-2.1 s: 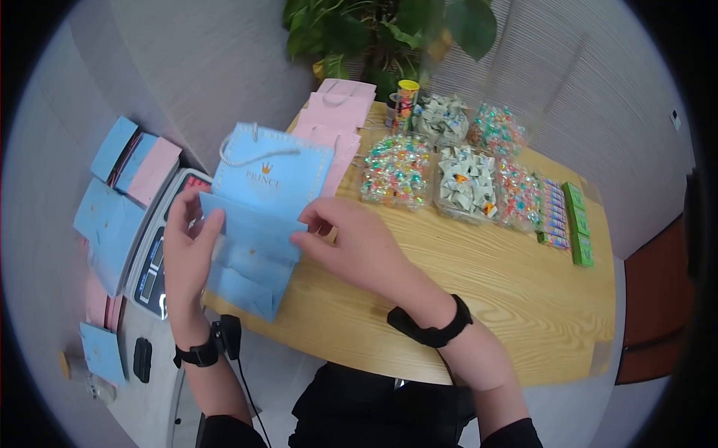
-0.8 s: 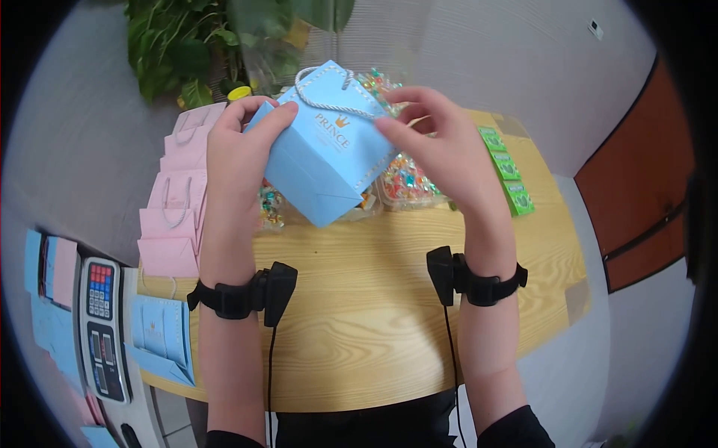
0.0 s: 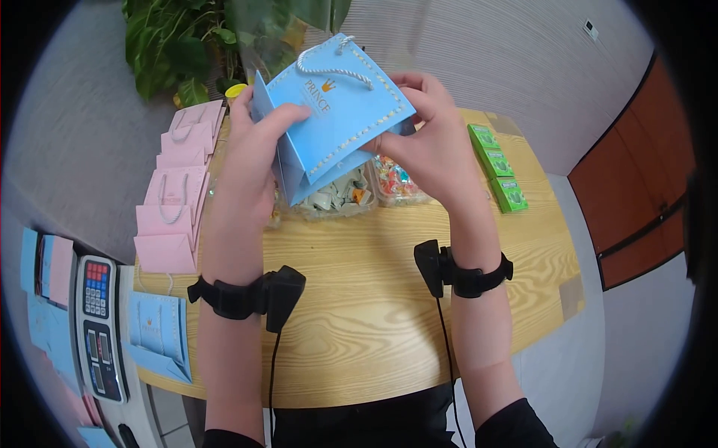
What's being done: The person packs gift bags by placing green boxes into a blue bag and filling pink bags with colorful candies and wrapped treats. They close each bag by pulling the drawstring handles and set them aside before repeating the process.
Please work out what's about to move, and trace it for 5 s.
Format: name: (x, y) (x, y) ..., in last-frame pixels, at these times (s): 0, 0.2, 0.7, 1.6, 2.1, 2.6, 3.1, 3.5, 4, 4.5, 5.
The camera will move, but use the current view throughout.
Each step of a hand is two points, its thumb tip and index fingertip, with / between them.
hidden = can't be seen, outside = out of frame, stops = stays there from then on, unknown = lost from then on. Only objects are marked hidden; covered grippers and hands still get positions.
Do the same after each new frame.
blue PRINCE gift bag: (331, 118) (323, 110) (295, 97) (377, 154) (409, 172) (383, 201) (346, 258) (359, 263) (348, 267) (342, 269) (341, 264)
green gum box: (509, 194) (509, 194) (509, 194) (509, 194) (509, 194) (509, 194) (509, 194) (509, 194) (505, 190) (515, 177) (428, 265)
left hand: (302, 103)/(270, 90) (259, 93)/(258, 83) (208, 80)/(232, 69) (314, 93)/(322, 73) (354, 111)/(338, 66) (306, 186)/(325, 152) (299, 230)/(331, 226) (312, 238)/(333, 235) (302, 238)/(321, 236) (297, 229)/(323, 233) (305, 226)/(330, 230)
right hand: (362, 137)/(377, 102) (362, 134)/(379, 101) (362, 153)/(372, 128) (339, 128)/(340, 105) (375, 238)/(372, 212) (381, 200)/(378, 173) (449, 232)/(429, 196) (507, 181)/(517, 177) (499, 205)/(513, 193) (512, 193)/(522, 177) (433, 287)/(424, 250)

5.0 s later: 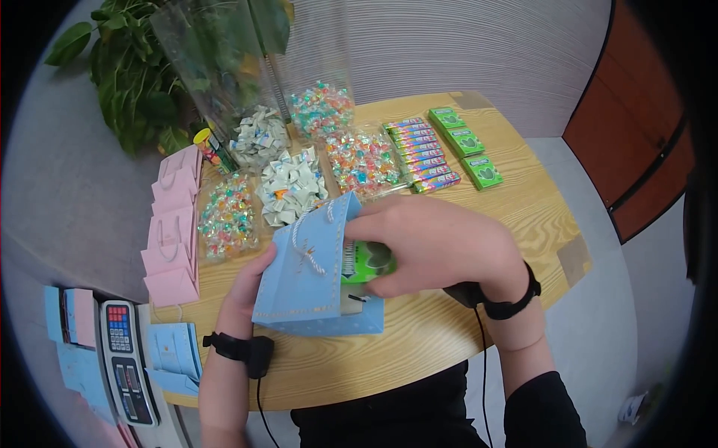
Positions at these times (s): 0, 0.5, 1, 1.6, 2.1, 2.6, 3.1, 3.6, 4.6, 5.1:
blue PRINCE gift bag: (314, 272) (334, 269) (336, 268) (329, 272) (324, 275) (309, 276) (307, 278) (309, 273) (323, 267) (333, 271)
green gum box: (482, 171) (482, 171) (482, 171) (482, 171) (482, 171) (482, 171) (477, 168) (418, 190) hidden hidden
left hand: (272, 244)/(301, 243) (292, 270)/(301, 244) (290, 263)/(301, 244) unknown
right hand: (374, 280)/(363, 246) (325, 274)/(309, 250) (326, 278)/(315, 264) (329, 312)/(296, 295) (336, 325)/(308, 307) (475, 150)/(486, 139) (478, 176)/(486, 164) (433, 208)/(443, 186) (329, 277)/(315, 252) (318, 261)/(302, 267)

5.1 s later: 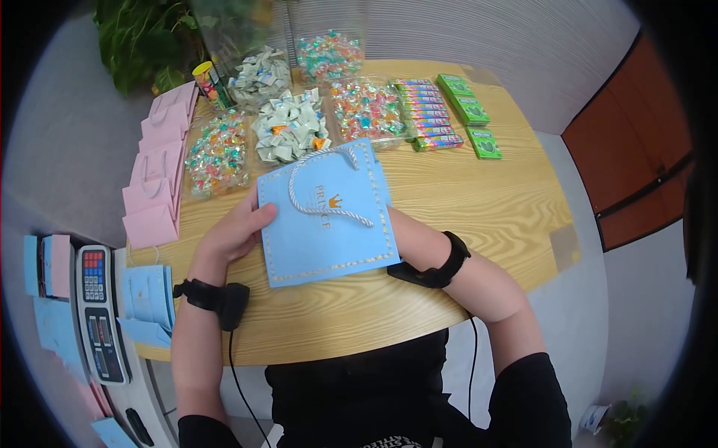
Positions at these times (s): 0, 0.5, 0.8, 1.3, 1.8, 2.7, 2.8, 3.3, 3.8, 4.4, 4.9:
blue PRINCE gift bag: (326, 215) (325, 224) (326, 216) (326, 218) (326, 212) (312, 209) (312, 209) (310, 210) (308, 215) (332, 214) (332, 213)
green gum box: (484, 143) (484, 143) (484, 143) (484, 143) (484, 143) (484, 143) (485, 143) (445, 143) hidden hidden hidden
left hand: (273, 207)/(282, 177) (275, 209)/(283, 180) (273, 198)/(281, 176) (272, 202)/(282, 179) (273, 197)/(280, 177) (253, 193)/(276, 188) (252, 192)/(279, 187) (248, 191)/(279, 187) (259, 204)/(279, 185) (275, 222)/(286, 177) (274, 216)/(287, 176)
right hand: (314, 198)/(296, 204) (316, 205)/(298, 207) (304, 191)/(284, 197) (290, 197)/(269, 199) (310, 230)/(287, 219) (482, 141)/(494, 134) (476, 149)/(489, 141) (457, 165)/(459, 141) (322, 237)/(326, 215) (324, 197)/(301, 200) (328, 236)/(306, 220)

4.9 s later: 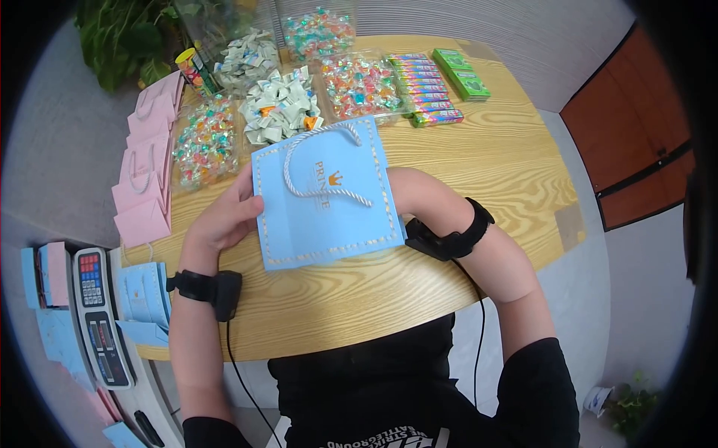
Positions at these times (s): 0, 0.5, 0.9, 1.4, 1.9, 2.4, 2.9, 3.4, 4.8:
blue PRINCE gift bag: (328, 195) (324, 195) (321, 193) (315, 197) (309, 201) (299, 198) (312, 192) (314, 193) (316, 197)
green gum box: (471, 84) (471, 84) (471, 84) (465, 77) (441, 114) hidden hidden hidden hidden
right hand: (324, 220)/(299, 205) (339, 234)/(308, 217) (446, 67)/(444, 63) (462, 92)/(476, 88) (456, 144)/(472, 123) (326, 218)/(326, 197) (282, 210)/(268, 184) (342, 187)/(347, 178) (377, 237)/(371, 218)

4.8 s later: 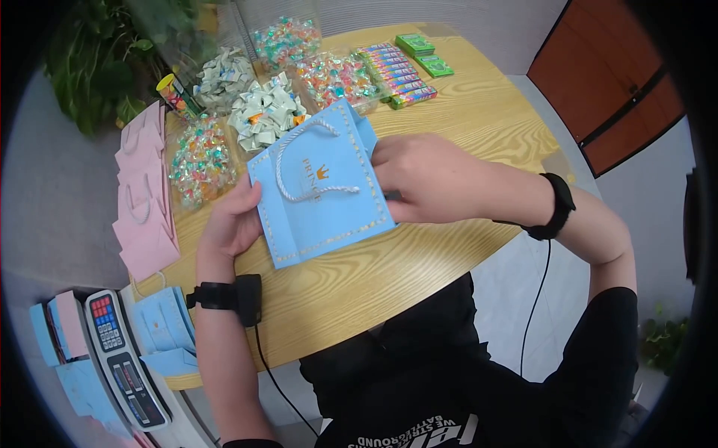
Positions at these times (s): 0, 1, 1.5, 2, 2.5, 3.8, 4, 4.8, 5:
green gum box: (434, 66) (434, 66) (434, 63) (413, 125) hidden hidden hidden hidden hidden
green gum box: (415, 44) (415, 44) (415, 44) (415, 44) (415, 44) (415, 44) (415, 44) (423, 116) (388, 173)
right hand: (386, 207)/(376, 192) (395, 125)/(387, 133) (435, 74)/(445, 67) (449, 147)/(440, 119) (361, 225)/(347, 208) (414, 64)/(409, 67) (427, 56)/(429, 43) (445, 129)/(433, 109) (400, 200)/(381, 168)

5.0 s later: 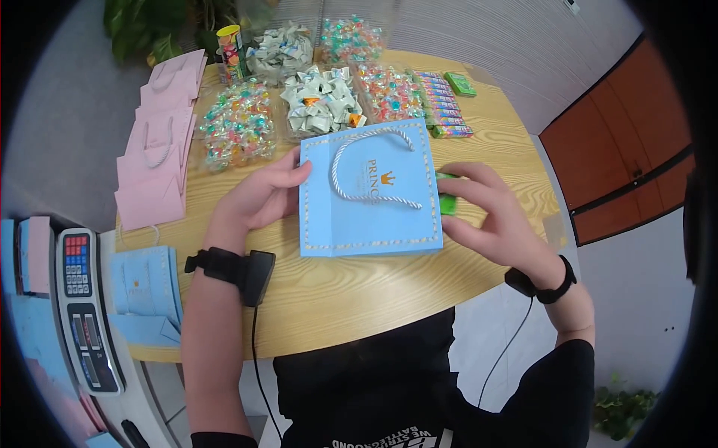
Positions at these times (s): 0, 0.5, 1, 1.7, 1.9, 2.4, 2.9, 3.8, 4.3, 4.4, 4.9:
blue PRINCE gift bag: (369, 189) (370, 191) (371, 194) (358, 200) (347, 193) (345, 201) (342, 213) (350, 192) (350, 190) stops
green gum box: (460, 83) (460, 83) (460, 83) (460, 83) (460, 83) (459, 83) (455, 79) (487, 167) (463, 144) (444, 151) hidden
green gum box: hidden hidden hidden hidden hidden hidden hidden (479, 170) (460, 191) stops
left hand: (313, 161)/(326, 147) (316, 163)/(327, 152) (316, 162)/(328, 145) (309, 171)/(326, 147) (298, 172)/(326, 154) (282, 170)/(320, 160) (278, 172)/(313, 162) (294, 138)/(330, 148) (297, 139)/(331, 149) stops
right hand: (449, 219)/(441, 187) (397, 240)/(373, 220) (378, 242)/(355, 219) (367, 258)/(336, 222) (391, 240)/(393, 241) (459, 94)/(463, 79) (450, 89)/(463, 84) (497, 190)/(501, 176) (475, 184)/(488, 161) (460, 194)/(471, 164) (339, 202)/(342, 183)

